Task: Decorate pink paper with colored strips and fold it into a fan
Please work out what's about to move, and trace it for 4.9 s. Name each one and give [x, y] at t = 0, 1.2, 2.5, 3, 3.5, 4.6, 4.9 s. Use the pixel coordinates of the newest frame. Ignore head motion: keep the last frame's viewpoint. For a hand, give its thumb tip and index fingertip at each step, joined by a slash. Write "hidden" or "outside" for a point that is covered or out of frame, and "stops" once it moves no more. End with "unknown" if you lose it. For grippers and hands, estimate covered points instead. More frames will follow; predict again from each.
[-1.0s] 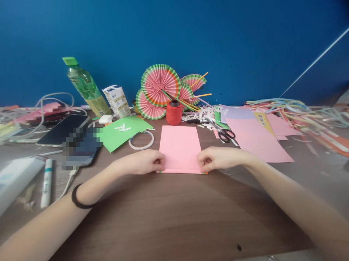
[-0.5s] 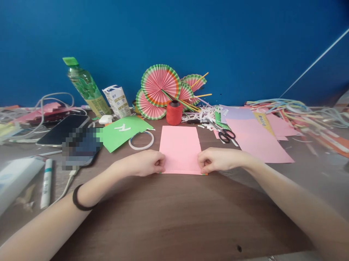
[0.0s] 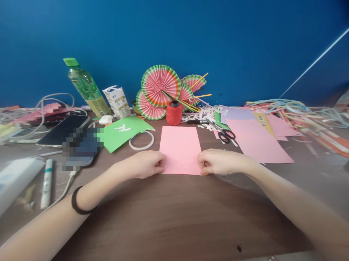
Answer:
pink paper with green and orange strips: [181, 149] [181, 149] [181, 150] [180, 150] [181, 145] [184, 187] [186, 189]
left hand: [161, 170]/[157, 170] [163, 169]/[179, 174] [159, 178]/[160, 175] [159, 176]/[158, 172] [158, 159]/[157, 162] [158, 147]/[157, 150] [159, 150]/[160, 151]
right hand: [204, 172]/[209, 172] [205, 171]/[184, 176] [213, 172]/[209, 178] [203, 177]/[210, 174] [206, 168]/[208, 168] [196, 146]/[193, 149] [198, 146]/[194, 150]

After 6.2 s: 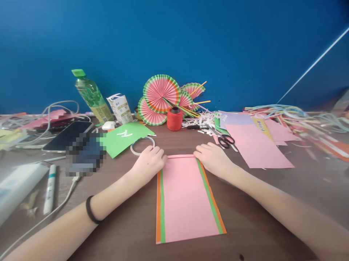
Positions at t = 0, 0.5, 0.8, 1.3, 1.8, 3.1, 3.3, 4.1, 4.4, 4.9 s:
pink paper with green and orange strips: [185, 195] [185, 195] [185, 195] [185, 195] [186, 195] [191, 200] [193, 203] [181, 192] [179, 148] [180, 139]
left hand: [158, 157]/[158, 163] [157, 161]/[158, 166] [159, 166]/[162, 164] [174, 171]/[173, 157] [170, 163]/[169, 158] [164, 161]/[164, 163] [165, 164]/[163, 165] [164, 155]/[163, 157] [159, 140]/[163, 141] [156, 146]/[159, 148]
right hand: [202, 155]/[200, 160] [204, 158]/[200, 162] [203, 162]/[197, 162] [197, 163]/[182, 155] [199, 162]/[189, 155] [194, 155]/[193, 157] [193, 157]/[193, 159] [195, 152]/[196, 154] [206, 139]/[202, 139] [206, 146]/[203, 145]

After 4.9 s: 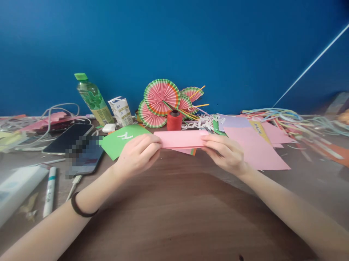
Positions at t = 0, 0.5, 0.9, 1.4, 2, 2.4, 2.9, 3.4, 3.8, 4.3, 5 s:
pink paper with green and orange strips: [181, 141] [178, 155] [176, 170] [178, 157] stops
left hand: [158, 148]/[160, 150] [153, 169]/[156, 171] [155, 192]/[159, 197] [160, 171]/[159, 174] [165, 166]/[160, 168] [166, 168]/[161, 171] [166, 173]/[159, 175] stops
right hand: [205, 148]/[202, 147] [198, 166]/[200, 168] [198, 197]/[205, 194] [196, 170]/[200, 173] [196, 167]/[198, 168] [196, 167]/[200, 168] [195, 172]/[201, 171] stops

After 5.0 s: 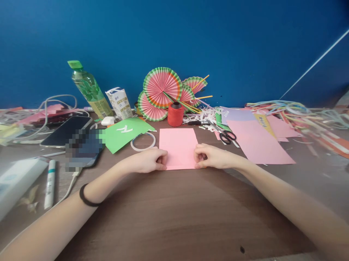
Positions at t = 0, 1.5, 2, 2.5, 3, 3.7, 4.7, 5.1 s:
pink paper with green and orange strips: [179, 149] [179, 149] [179, 148] [179, 148] [179, 149] [179, 148] [185, 152] [183, 165]
left hand: [167, 168]/[161, 167] [167, 168]/[172, 167] [167, 167]/[175, 167] [165, 168]/[179, 168] [164, 168]/[177, 168] [166, 167]/[163, 167] [165, 134]/[167, 137] [162, 132]/[167, 134]
right hand: [195, 168]/[200, 165] [203, 167]/[203, 169] [203, 167]/[198, 171] [208, 165]/[188, 171] [208, 168]/[185, 171] [198, 169]/[199, 168] [204, 134]/[199, 132] [208, 134]/[200, 128]

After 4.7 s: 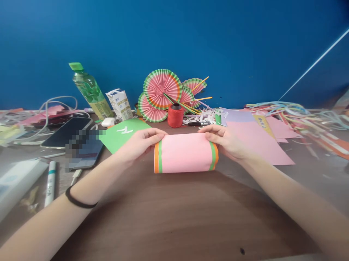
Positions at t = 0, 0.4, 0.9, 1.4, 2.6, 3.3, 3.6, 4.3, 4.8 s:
pink paper with green and orange strips: [185, 153] [183, 166] [186, 181] [186, 186] stops
left hand: [165, 135]/[167, 138] [162, 133]/[167, 135] [163, 149]/[163, 152] [161, 152]/[162, 155] [160, 151]/[161, 154] [159, 150]/[159, 153] [159, 152]/[160, 154] [159, 154]/[161, 158] [156, 157]/[160, 160]
right hand: [204, 135]/[199, 133] [208, 135]/[200, 129] [196, 148]/[194, 150] [198, 149]/[192, 153] [197, 150]/[193, 154] [203, 150]/[198, 156] [202, 151]/[198, 156] stops

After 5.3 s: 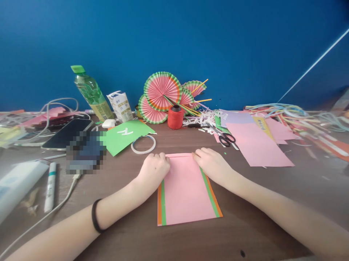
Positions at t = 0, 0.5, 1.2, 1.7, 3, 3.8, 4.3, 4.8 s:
pink paper with green and orange strips: [185, 186] [185, 187] [185, 187] [185, 186] [184, 187] [187, 190] [180, 183] [182, 176]
left hand: [156, 163]/[161, 166] [166, 165]/[175, 154] [167, 166]/[176, 154] [165, 165]/[172, 154] [169, 160]/[170, 152] [170, 157]/[173, 154] [165, 152]/[170, 154] [164, 147]/[164, 150]
right hand: [202, 158]/[197, 160] [199, 159]/[184, 153] [197, 160]/[182, 154] [198, 159]/[186, 153] [191, 156]/[187, 153] [191, 154]/[188, 154] [193, 151]/[191, 154] [196, 147]/[195, 149]

